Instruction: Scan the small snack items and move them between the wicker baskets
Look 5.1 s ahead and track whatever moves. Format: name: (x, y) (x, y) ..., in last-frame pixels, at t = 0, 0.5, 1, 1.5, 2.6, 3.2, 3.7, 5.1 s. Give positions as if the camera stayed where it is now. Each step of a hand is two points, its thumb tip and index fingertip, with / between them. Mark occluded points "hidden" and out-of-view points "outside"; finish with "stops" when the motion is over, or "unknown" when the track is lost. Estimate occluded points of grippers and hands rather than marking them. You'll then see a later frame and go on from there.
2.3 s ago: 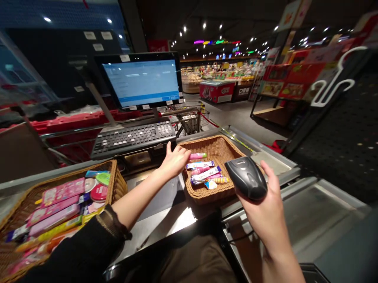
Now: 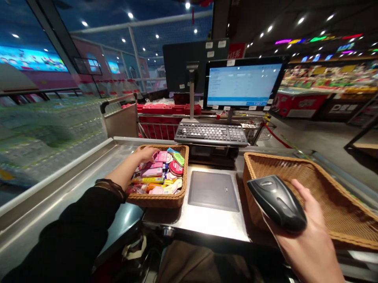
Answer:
black barcode scanner: (278, 203) (277, 203) (251, 200) (237, 199) (266, 198) outside outside (210, 189)
flat pink snack packet: (159, 156) (170, 150) (214, 169) (216, 171) (237, 166) (295, 194) (281, 198) (277, 199)
left hand: (156, 163)/(160, 153) (164, 155)/(168, 145) (201, 172)/(212, 160) (202, 172)/(214, 164) (223, 168)/(236, 157) (281, 197)/(283, 189) (264, 200)/(274, 193) (155, 170)/(155, 163)
right hand: (268, 212)/(273, 198) (267, 212)/(270, 199) (253, 211)/(253, 192) (245, 212)/(241, 193) (267, 210)/(270, 191) outside outside (213, 199)/(208, 187)

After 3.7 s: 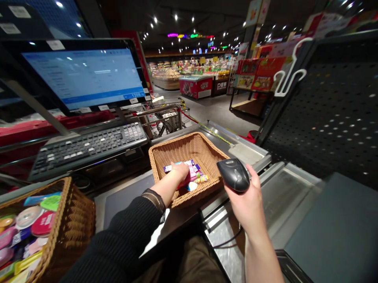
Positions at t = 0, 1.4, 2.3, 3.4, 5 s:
black barcode scanner: (234, 175) (69, 246) (67, 250) (126, 222) (221, 174)
flat pink snack packet: (7, 237) (4, 251) (22, 227) (106, 193) (182, 164)
left hand: (179, 185)/(187, 172) outside outside (88, 209)/(90, 188) (182, 171)/(179, 160)
right hand: (227, 180)/(231, 176) (75, 258)/(68, 243) (75, 260)/(64, 245) (132, 232)/(129, 211) (215, 180)/(217, 172)

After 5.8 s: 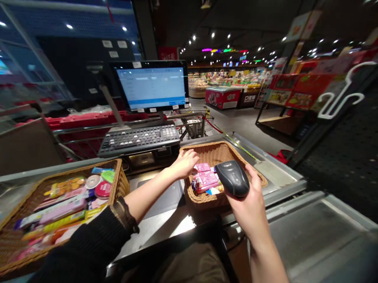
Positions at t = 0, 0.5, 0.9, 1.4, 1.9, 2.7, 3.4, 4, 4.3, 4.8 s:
black barcode scanner: (233, 178) (165, 190) (136, 206) (136, 206) (143, 210) (143, 212) (156, 204) (253, 185) (254, 185) (249, 183)
pale pink candy stick pack: (62, 211) (62, 211) (71, 212) (80, 198) (115, 189) (118, 188) (132, 182) (203, 167) (209, 163) (206, 166)
left hand: (195, 171)/(198, 164) (126, 196)/(129, 185) (65, 218)/(68, 209) (69, 206)/(77, 194) (106, 191)/(117, 183) (109, 190)/(120, 182) (122, 184)/(132, 177) (194, 169)/(196, 166) (204, 163)/(203, 161) (202, 168)/(202, 166)
right hand: (226, 186)/(230, 176) (162, 201)/(166, 182) (136, 216)/(136, 205) (137, 217)/(137, 204) (149, 220)/(145, 203) (151, 222)/(146, 206) (160, 215)/(159, 196) (244, 190)/(249, 181) (247, 190)/(249, 182) (242, 189)/(245, 182)

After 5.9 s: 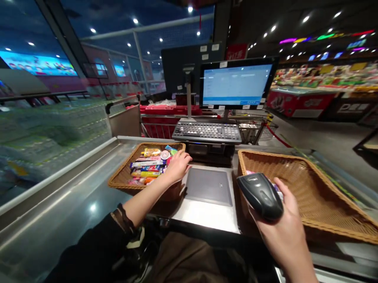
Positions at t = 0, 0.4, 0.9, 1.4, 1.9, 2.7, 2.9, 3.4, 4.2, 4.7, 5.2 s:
black barcode scanner: (260, 196) (231, 195) (231, 195) (231, 192) (231, 192) (283, 197) (333, 215) (352, 226) (297, 199) (204, 185) (192, 186)
white and blue candy stick pack: (146, 164) (155, 163) (154, 162) (204, 158) (219, 166) (253, 168) (278, 179) (276, 185) (267, 189) stops
left hand: (190, 165)/(192, 162) (149, 167)/(151, 162) (148, 166)/(147, 166) (192, 161)/(194, 159) (208, 165)/(210, 166) (237, 167)/(238, 166) (262, 177)/(260, 177) (265, 182)/(264, 183) (256, 176)/(254, 175) (180, 171)/(181, 171) (146, 174)/(150, 174)
right hand: (251, 201)/(258, 185) (228, 202)/(231, 186) (230, 203)/(231, 189) (232, 201)/(232, 186) (236, 203)/(234, 188) (275, 205)/(285, 191) (321, 221)/(325, 212) (340, 226)/(343, 220) (289, 205)/(295, 193) (206, 196)/(203, 184) (195, 197)/(191, 188)

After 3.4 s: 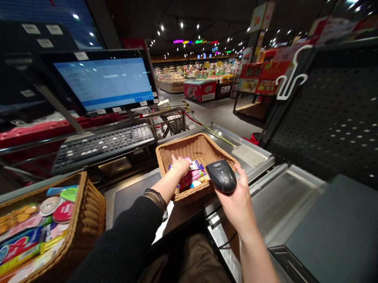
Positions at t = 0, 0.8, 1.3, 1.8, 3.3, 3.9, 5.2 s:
black barcode scanner: (221, 176) (190, 179) (103, 227) (88, 240) (123, 217) (146, 199) (228, 177)
yellow candy stick pack: (18, 261) (18, 261) (18, 261) (25, 265) (101, 194) (117, 183) (197, 174)
left hand: (186, 168)/(187, 168) (170, 171)/(170, 170) (73, 225)/(77, 223) outside/(17, 268) (85, 200)/(97, 193) (103, 188)/(113, 181) (188, 179)/(191, 178)
right hand: (216, 181)/(219, 174) (185, 189)/(189, 174) (108, 240)/(102, 226) (95, 252)/(89, 243) (131, 227)/(126, 211) (150, 210)/(149, 191) (222, 182)/(228, 170)

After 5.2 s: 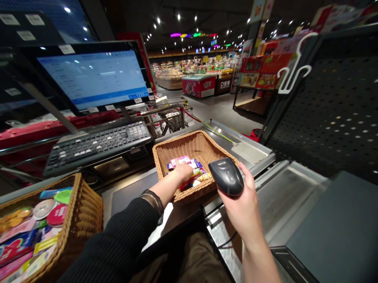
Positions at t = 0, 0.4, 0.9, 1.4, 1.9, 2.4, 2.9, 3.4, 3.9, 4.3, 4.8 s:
black barcode scanner: (226, 177) (224, 177) (187, 180) (104, 214) (93, 224) (95, 225) (95, 224) (83, 234) (87, 238) (91, 240) (94, 239)
yellow candy stick pack: (195, 172) (194, 172) (180, 186) stops
yellow-orange candy tube: hidden hidden hidden hidden (52, 247) (54, 245) (42, 238) (44, 218) (75, 204) (80, 201) (80, 201)
left hand: (186, 177)/(189, 177) (187, 179)/(188, 175) (149, 191)/(152, 188) (46, 246)/(53, 241) (54, 249)/(55, 250) (39, 254)/(54, 250) (7, 252)/(28, 244) (7, 238)/(30, 224) (52, 221)/(62, 212) (58, 218)/(67, 209) (59, 217)/(68, 207)
right hand: (220, 183)/(226, 169) (217, 184)/(231, 165) (177, 194)/(191, 165) (105, 230)/(106, 213) (95, 238)/(93, 223) (97, 239)/(96, 222) (98, 238)/(97, 221) (89, 248)/(86, 229) (95, 249)/(90, 234) (102, 246)/(93, 230) (105, 246)/(95, 232)

